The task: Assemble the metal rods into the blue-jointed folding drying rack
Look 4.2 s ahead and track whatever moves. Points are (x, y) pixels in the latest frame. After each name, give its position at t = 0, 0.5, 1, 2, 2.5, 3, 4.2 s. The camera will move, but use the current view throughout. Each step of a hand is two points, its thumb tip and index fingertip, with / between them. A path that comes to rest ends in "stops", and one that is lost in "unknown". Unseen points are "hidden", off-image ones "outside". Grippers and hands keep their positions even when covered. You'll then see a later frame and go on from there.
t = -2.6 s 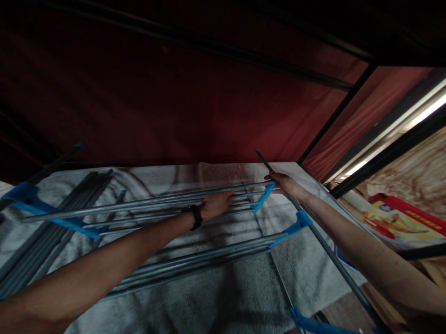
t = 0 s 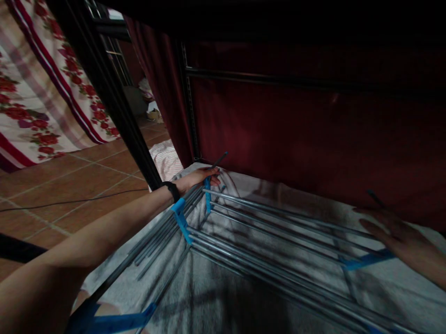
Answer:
silver metal rod: (287, 214) (283, 209) (285, 206) (286, 205) (286, 204) (288, 205) (291, 207)
left hand: (219, 169)/(220, 174) (221, 174)/(220, 176) (222, 177)/(220, 177) (213, 184)/(215, 184) (215, 182)/(218, 183) (217, 180)/(221, 174) (212, 183)/(216, 182)

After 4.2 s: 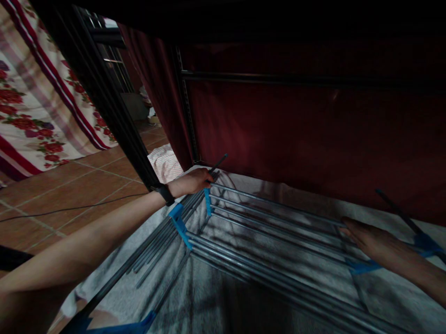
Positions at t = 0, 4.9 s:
blue-jointed metal drying rack: (261, 264) (259, 278)
right hand: (345, 232)/(337, 225) (386, 266)/(365, 274)

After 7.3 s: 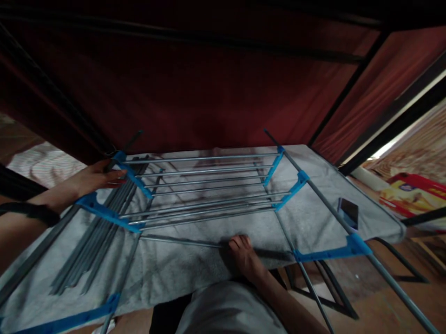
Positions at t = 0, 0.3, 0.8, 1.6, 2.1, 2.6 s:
silver metal rod: (220, 245) (219, 244) (224, 210) (216, 210) stops
right hand: (233, 248)/(229, 248) (226, 246)/(223, 243) (200, 217)/(196, 213) (201, 212)/(196, 208) stops

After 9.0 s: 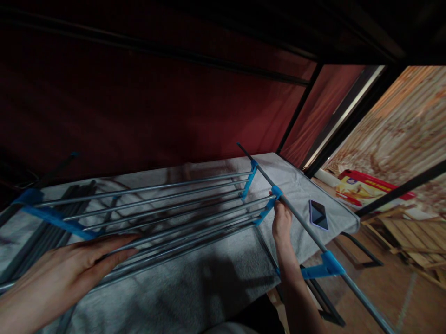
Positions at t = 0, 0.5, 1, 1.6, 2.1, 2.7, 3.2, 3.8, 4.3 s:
blue-jointed metal drying rack: (195, 232) (198, 232) (173, 252) (152, 259) (162, 257) stops
right hand: (279, 202)/(270, 196) (279, 202)/(270, 196) (253, 230)/(256, 213) (229, 219)/(214, 213) (229, 220)/(215, 216) (230, 220)/(214, 218) (230, 220)/(213, 217) (229, 219)/(212, 218) (227, 219)/(210, 214)

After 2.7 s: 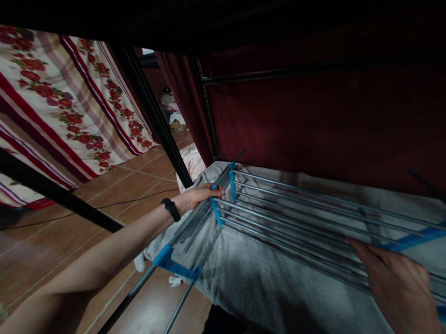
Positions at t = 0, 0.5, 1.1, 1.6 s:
right hand: (370, 260)/(354, 243) (370, 260)/(353, 242) (368, 258)/(350, 240) (367, 256)/(346, 234)

